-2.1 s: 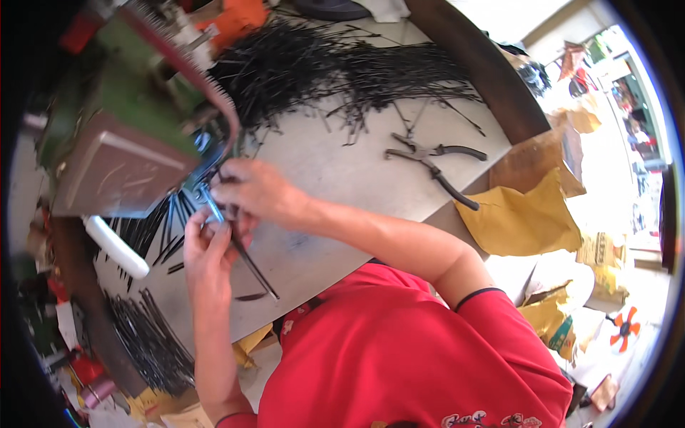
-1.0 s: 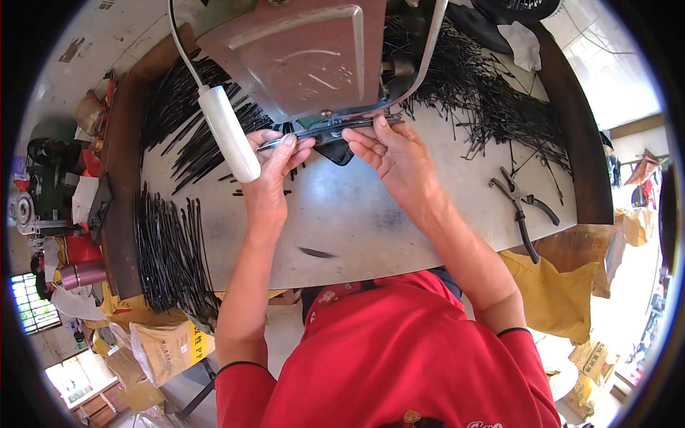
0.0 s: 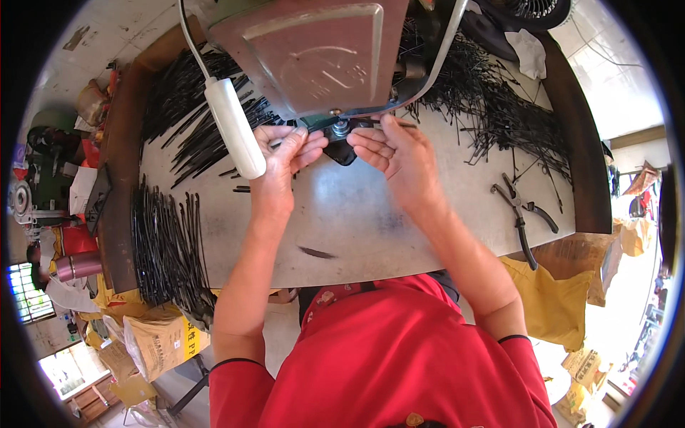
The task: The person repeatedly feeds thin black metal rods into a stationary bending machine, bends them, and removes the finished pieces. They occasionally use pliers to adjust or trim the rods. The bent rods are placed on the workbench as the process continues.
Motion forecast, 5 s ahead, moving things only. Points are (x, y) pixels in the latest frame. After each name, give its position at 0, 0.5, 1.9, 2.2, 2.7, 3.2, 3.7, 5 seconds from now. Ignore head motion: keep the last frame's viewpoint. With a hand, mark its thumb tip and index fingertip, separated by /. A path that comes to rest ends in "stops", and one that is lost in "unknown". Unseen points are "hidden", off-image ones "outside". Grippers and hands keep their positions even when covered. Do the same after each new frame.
folding black metal rib assembly: (336, 122) (346, 115) (324, 192) (323, 191) (324, 191) (322, 193) (354, 199) (359, 193)
long thin black wire rod: hidden hidden (378, 210) (376, 208) (378, 206) (395, 199) (392, 206) (389, 196)
left hand: (301, 129)/(295, 131) (269, 129)/(277, 124) (335, 131)/(332, 124) (335, 131)/(333, 125) (336, 131)/(333, 124) (334, 131)/(331, 132) (348, 143)/(337, 146) (346, 138)/(335, 145)
right hand: (393, 113)/(377, 117) (407, 119)/(396, 123) (352, 133)/(348, 143) (352, 131)/(348, 139) (351, 130)/(347, 137) (350, 129)/(349, 142) (363, 149)/(355, 154) (363, 140)/(352, 147)

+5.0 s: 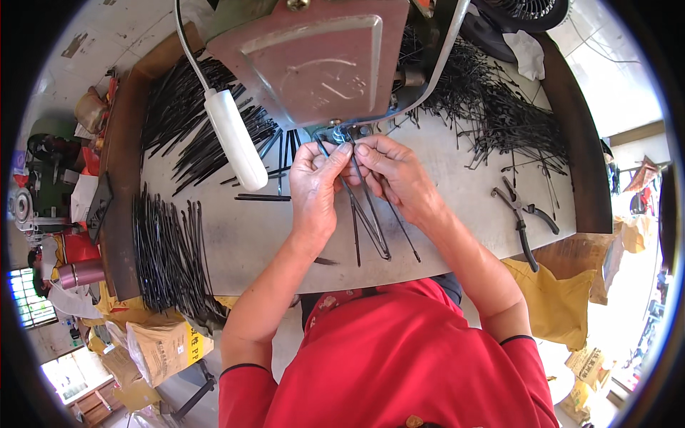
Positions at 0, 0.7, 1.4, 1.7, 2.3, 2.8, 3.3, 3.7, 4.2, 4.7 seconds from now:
folding black metal rib assembly: (360, 201) (359, 197) (362, 200) (356, 201) (298, 252) (318, 239) (198, 250) (197, 253) hidden hidden
long thin black wire rod: (390, 203) (392, 200) (410, 190) (397, 201) (354, 232) (361, 223) (206, 260) (213, 247) stops
short black metal strut: (262, 199) (262, 199) (262, 199) (262, 199) (262, 199) (262, 199) (262, 199) (292, 195) (331, 191) (341, 179)
second short black metal strut: (264, 196) (264, 196) (264, 196) (264, 196) (264, 196) (264, 196) (264, 196) (295, 192) (332, 187) (342, 172)
short hooked black wire: hidden hidden hidden hidden hidden hidden hidden (409, 173) (382, 167) (349, 196)
left hand: (346, 147)/(335, 153) (348, 143)/(335, 149) (342, 137)/(334, 144) (342, 139)/(331, 142) (279, 189)/(273, 187) (301, 180)/(295, 180) (192, 215)/(179, 197) (269, 198)/(266, 194) (321, 181)/(323, 182) (322, 165)/(324, 166)
right hand: (363, 148)/(352, 155) (363, 142)/(352, 151) (356, 139)/(353, 152) (358, 140)/(352, 152) (336, 197)/(324, 200) (345, 203)/(336, 197) (398, 147)/(391, 139) (416, 177)/(419, 174) (390, 178)/(381, 171) (355, 202)/(361, 212)

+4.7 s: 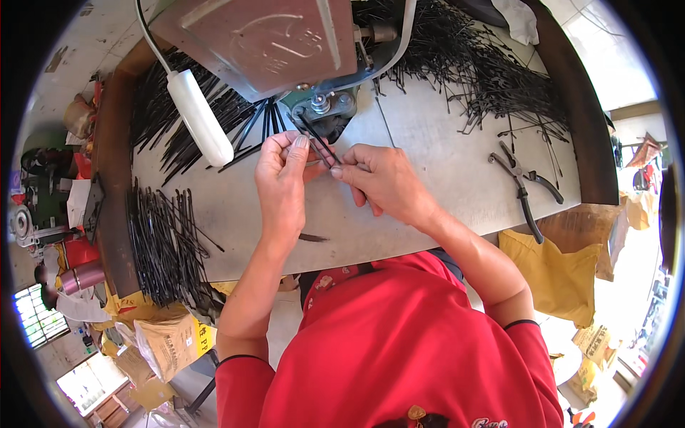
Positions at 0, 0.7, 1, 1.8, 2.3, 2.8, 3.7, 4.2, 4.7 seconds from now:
short black metal strut: (315, 146) (289, 143) (297, 124) (304, 133) (308, 129) (319, 113) (375, 164) (377, 173) (379, 183)
second short black metal strut: (321, 140) (322, 134) (338, 142) stops
short hooked black wire: (334, 167) (344, 140) (336, 115) (331, 111) (330, 110) (330, 113) (382, 159) (339, 206) (365, 178)
left hand: (303, 137)/(306, 138) (285, 130)/(286, 119) (295, 113)/(295, 98) (306, 118)/(309, 103) (311, 116)/(313, 102) (307, 117)/(313, 105) (210, 232)/(178, 214) (169, 263)/(156, 233) (213, 150)/(215, 139)
right hand: (340, 173)/(349, 183) (357, 158)/(349, 160) (359, 127)/(351, 118) (361, 131)/(350, 111) (361, 133)/(349, 112) (348, 127)/(348, 118) (399, 157)/(394, 145) (369, 205)/(344, 197) (377, 184)/(379, 176)

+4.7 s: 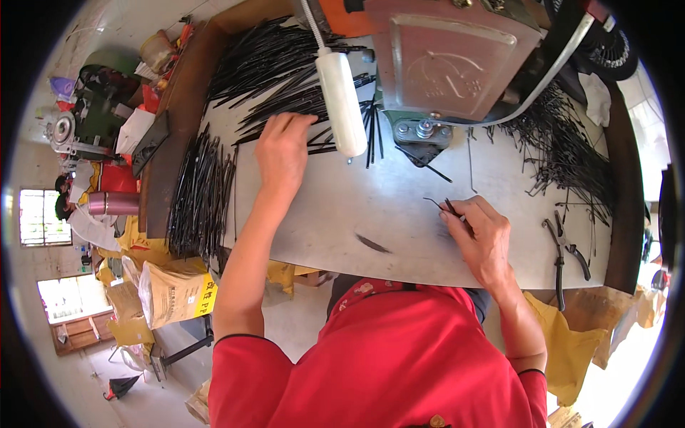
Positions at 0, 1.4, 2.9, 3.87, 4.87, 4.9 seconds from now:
short black metal strut: (458, 217) (441, 163) (438, 161) (425, 160) (458, 136) (458, 135)
short hooked black wire: (441, 208) (437, 135) (434, 135) hidden hidden hidden
long black metal rib: (294, 123) (395, 186) (402, 188) (403, 200) (414, 132) (414, 132)
left hand: (303, 132)/(309, 123) (413, 135)/(413, 123) (415, 139)/(414, 122) (403, 185)/(402, 168) (376, 131)/(369, 124) (377, 130)/(369, 124)
right hand: (450, 217)/(453, 210) (440, 145)/(429, 148) (436, 147)/(428, 147) (413, 159)/(412, 154) (467, 134)/(456, 134) (468, 134)/(457, 134)

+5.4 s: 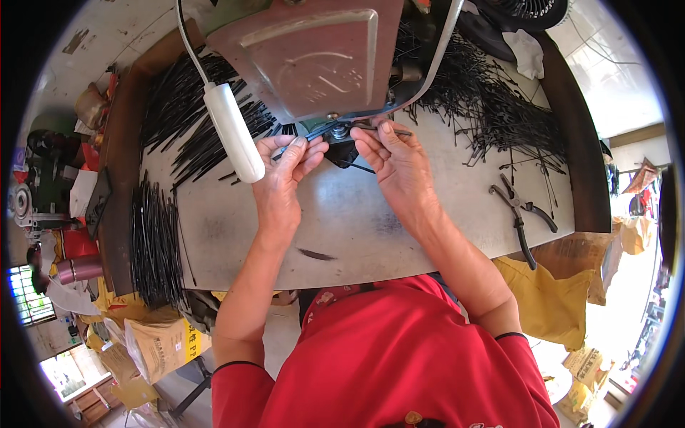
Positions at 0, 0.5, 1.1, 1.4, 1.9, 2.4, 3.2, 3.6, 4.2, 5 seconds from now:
short black metal strut: (381, 128) (379, 125) (382, 126) (384, 128) (373, 116) (281, 194) (324, 209) (324, 204) (323, 204) (351, 206)
long black metal rib: (330, 128) (327, 126) (329, 126) (329, 126) (328, 117) (284, 201) (320, 195) (319, 195) (315, 199) (336, 201)
second long thin black wire rod: hidden hidden hidden hidden hidden (505, 164) (377, 209) (379, 209) (389, 205) (393, 203)
left hand: (299, 140)/(290, 138) (299, 138)/(290, 137) (297, 139)/(292, 138) (301, 133)/(295, 134) (282, 130)/(283, 125) (265, 136)/(273, 132) (333, 133)/(331, 127) (335, 134)/(332, 127) (334, 135)/(329, 134) (344, 145)/(327, 150)
right hand: (388, 123)/(379, 123) (389, 120)/(380, 120) (389, 121)/(380, 121) (390, 120)/(378, 124) (399, 111)/(387, 114) (522, 173)/(516, 160) (350, 134)/(347, 143) (352, 133)/(347, 138) (346, 130)/(344, 138) (365, 150)/(353, 152)

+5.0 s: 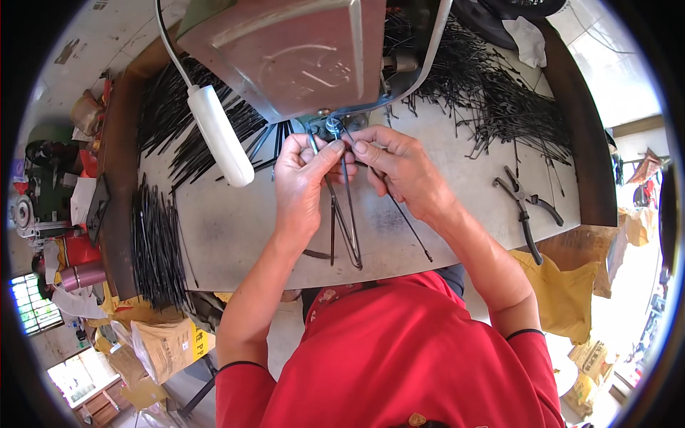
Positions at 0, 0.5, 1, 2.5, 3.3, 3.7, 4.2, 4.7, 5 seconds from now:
short black metal strut: (349, 203) (356, 190) (366, 189) (359, 191) (342, 219) (226, 246) hidden hidden hidden
long black metal rib: (334, 199) (341, 188) (348, 188) (341, 188) (324, 217) (214, 246) hidden hidden hidden
second long thin black wire rod: (393, 199) (388, 193) (388, 194) (382, 196) (388, 213) (238, 235) hidden hidden hidden
third short black metal strut: hidden hidden hidden hidden hidden (254, 170) (256, 167) (262, 165) (267, 163)
left hand: (339, 141)/(322, 146) (336, 130)/(321, 136) (339, 133)/(325, 136) (335, 127)/(322, 131) (321, 143)/(308, 145) (210, 197)/(201, 184) (230, 186)/(225, 168) (240, 177)/(239, 163) (255, 182)/(255, 168)
right hand: (361, 145)/(349, 148) (353, 135)/(341, 138) (358, 136)/(345, 137) (351, 134)/(340, 139) (344, 149)/(334, 151) (454, 160)/(449, 155) (529, 165)/(530, 162) (520, 160)/(524, 160) (533, 172)/(536, 168)

